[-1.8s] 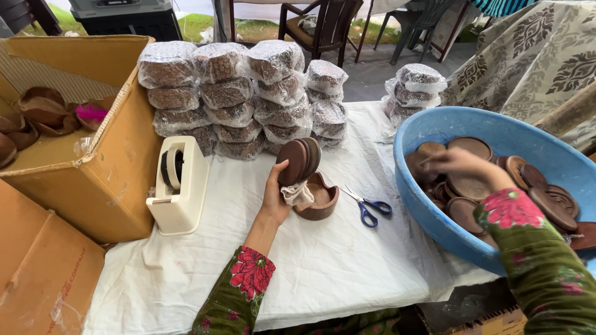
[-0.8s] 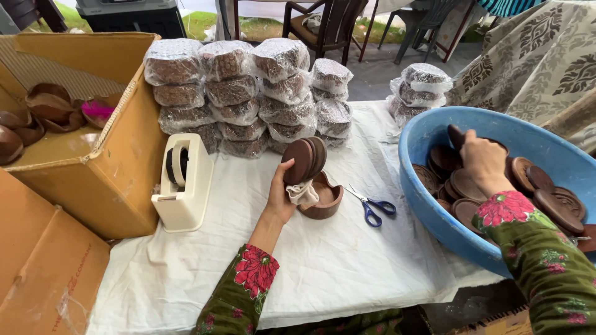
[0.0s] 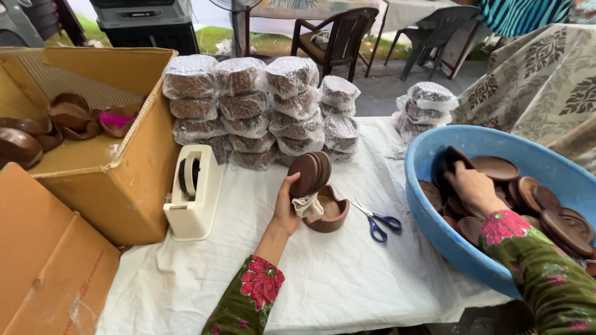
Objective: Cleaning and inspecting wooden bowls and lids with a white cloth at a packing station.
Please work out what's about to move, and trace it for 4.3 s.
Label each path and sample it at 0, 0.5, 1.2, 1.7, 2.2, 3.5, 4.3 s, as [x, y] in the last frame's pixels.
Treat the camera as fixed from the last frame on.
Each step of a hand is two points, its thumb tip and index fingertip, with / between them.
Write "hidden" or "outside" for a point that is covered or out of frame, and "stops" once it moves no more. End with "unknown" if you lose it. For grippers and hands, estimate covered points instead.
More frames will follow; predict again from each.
white cloth: [307, 206] [307, 206] [309, 205] [311, 205] [310, 205] [310, 207] [321, 212]
stack of wooden lids: [309, 173] [310, 172] [312, 171] [313, 172] [314, 172] [315, 174] [329, 187]
round brown wooden lid: hidden hidden hidden hidden hidden [471, 150] [330, 171]
round engraved wooden lid: [457, 159] [450, 168] [451, 172] [451, 172] hidden hidden hidden
right hand: [446, 174]/[459, 169] [466, 161]/[465, 161] [464, 173]/[456, 164] [447, 177]/[464, 168] [465, 177]/[465, 177] [456, 169]/[473, 161] [346, 164]/[340, 154]

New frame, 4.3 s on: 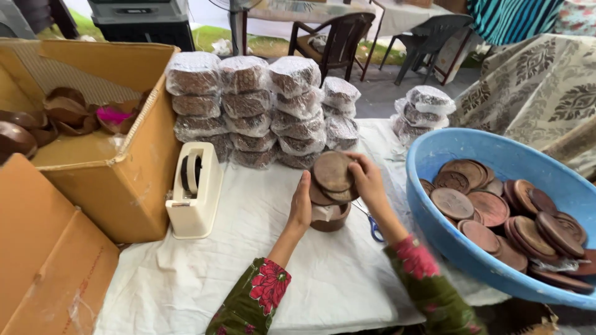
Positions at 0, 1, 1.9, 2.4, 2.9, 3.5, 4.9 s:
white cloth: [323, 213] [306, 175] [338, 175] [327, 189] [370, 163] [357, 177] [306, 187]
stack of wooden lids: [332, 188] [364, 189] stops
round brown wooden lid: [332, 171] [364, 177] hidden hidden hidden hidden [305, 164]
left hand: [304, 176]/[308, 171] [306, 174]/[308, 166] [349, 207]/[323, 164] [314, 172]/[315, 172] [305, 166]/[306, 160] [308, 169]/[309, 164] [279, 160]/[307, 149]
right hand: [349, 164]/[344, 154] [366, 172]/[370, 169] [353, 172]/[353, 171] [350, 173]/[355, 153] [376, 165]/[380, 161] [346, 189]/[360, 171] [312, 202]/[303, 178]

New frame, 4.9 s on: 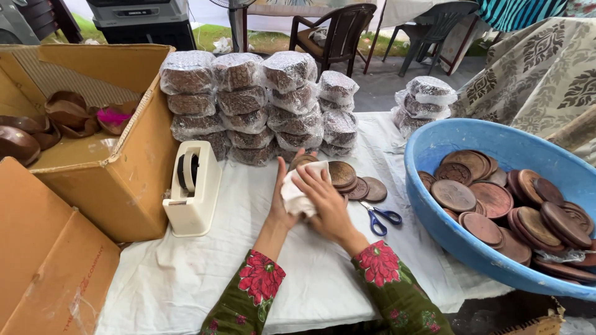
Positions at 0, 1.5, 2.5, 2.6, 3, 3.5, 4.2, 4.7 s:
white cloth: [303, 187] [344, 164] [336, 178] [338, 180] [342, 170] [329, 173] [336, 179] [354, 166]
round brown wooden lid: [303, 164] [309, 169] [320, 169] [320, 174] [317, 178] [322, 186] [323, 175] [342, 176]
left hand: [276, 161]/[304, 149] [303, 171]/[311, 163] [339, 191]/[322, 157] [330, 182]/[300, 155] [313, 174]/[322, 169] [312, 185]/[332, 170] [329, 198]/[313, 154] [346, 189]/[341, 164]
right hand: [309, 202]/[300, 179] [347, 171]/[355, 150] [338, 174]/[327, 173] [338, 174]/[328, 172] [341, 176]/[341, 163] [330, 189]/[337, 156] [334, 182]/[325, 183] [347, 175]/[347, 171]

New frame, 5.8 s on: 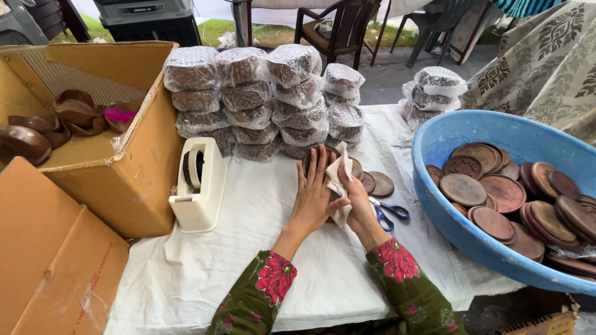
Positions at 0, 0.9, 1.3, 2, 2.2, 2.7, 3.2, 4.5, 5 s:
white cloth: [339, 177] [350, 158] [343, 174] [360, 168] [369, 169] [379, 165] [340, 179] [390, 173] [341, 181]
round brown wooden lid: [319, 161] [339, 179] [317, 171] [326, 193] [327, 195] [329, 203] stops
round tan wooden lid: [353, 168] [353, 168] [353, 168] [353, 168] [353, 168] [353, 168] [334, 172] [458, 194] [458, 194]
left hand: [352, 201]/[330, 153] [355, 201]/[332, 154] [334, 192]/[306, 145] [320, 175]/[320, 168] [323, 183]/[326, 176] [321, 192]/[326, 177] [324, 184]/[324, 173] stops
right hand: [345, 169]/[330, 171] [365, 167]/[330, 159] [338, 175]/[332, 168] [365, 163]/[358, 155] [377, 160]/[367, 152] [384, 159]/[380, 153] [350, 193]/[344, 167] [409, 155]/[399, 143] [346, 191]/[342, 168]

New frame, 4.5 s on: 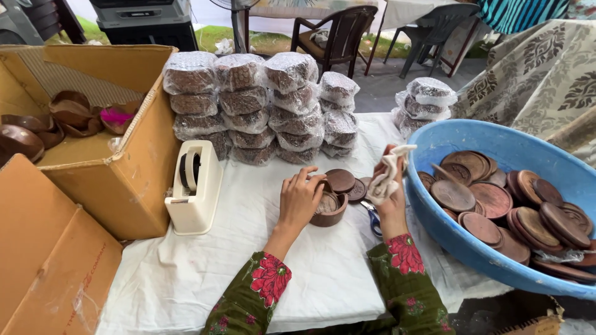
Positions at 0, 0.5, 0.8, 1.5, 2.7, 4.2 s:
white cloth: [386, 175] [338, 182] [339, 184] [344, 177] [319, 170] [349, 161]
dark reddish wooden lid: [339, 180] [336, 173] [336, 174] [348, 184] [317, 186] [348, 186]
left hand: [322, 186]/[323, 177] [323, 185]/[323, 176] [322, 185]/[322, 176] [321, 184]/[322, 177] [306, 179]/[324, 161] [358, 213]/[336, 164]
right hand: [404, 157]/[395, 146] [343, 193]/[339, 170] [342, 194]/[340, 173] [353, 192]/[350, 172] [333, 180]/[329, 151] [377, 169]/[335, 156]

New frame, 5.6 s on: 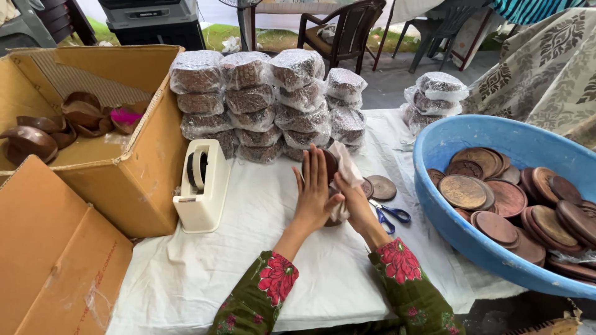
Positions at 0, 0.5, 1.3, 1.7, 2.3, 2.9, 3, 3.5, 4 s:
white cloth: [345, 174] [373, 171] [378, 172] [376, 173] [345, 180] [342, 187] [346, 179] [384, 162] [362, 158]
dark reddish wooden lid: [325, 166] [336, 167] [329, 199] [326, 202] [319, 204] stops
dark carved wooden lid: [366, 188] [366, 188] [366, 188] [366, 188] hidden hidden hidden [355, 173] [353, 186]
left hand: [344, 200]/[317, 151] [335, 175]/[319, 144] [342, 186]/[340, 174] [334, 201]/[330, 170] [316, 171]/[314, 155] [315, 170]/[313, 156] [315, 170]/[313, 156] [321, 171]/[319, 157] [372, 220]/[355, 173]
right hand: [344, 176]/[336, 170] [357, 167]/[365, 156] [369, 166]/[374, 159] [372, 165]/[377, 159] [363, 191]/[357, 164] [346, 200]/[345, 174] [349, 194]/[351, 173] [377, 161]/[377, 165] [385, 161]/[349, 150]

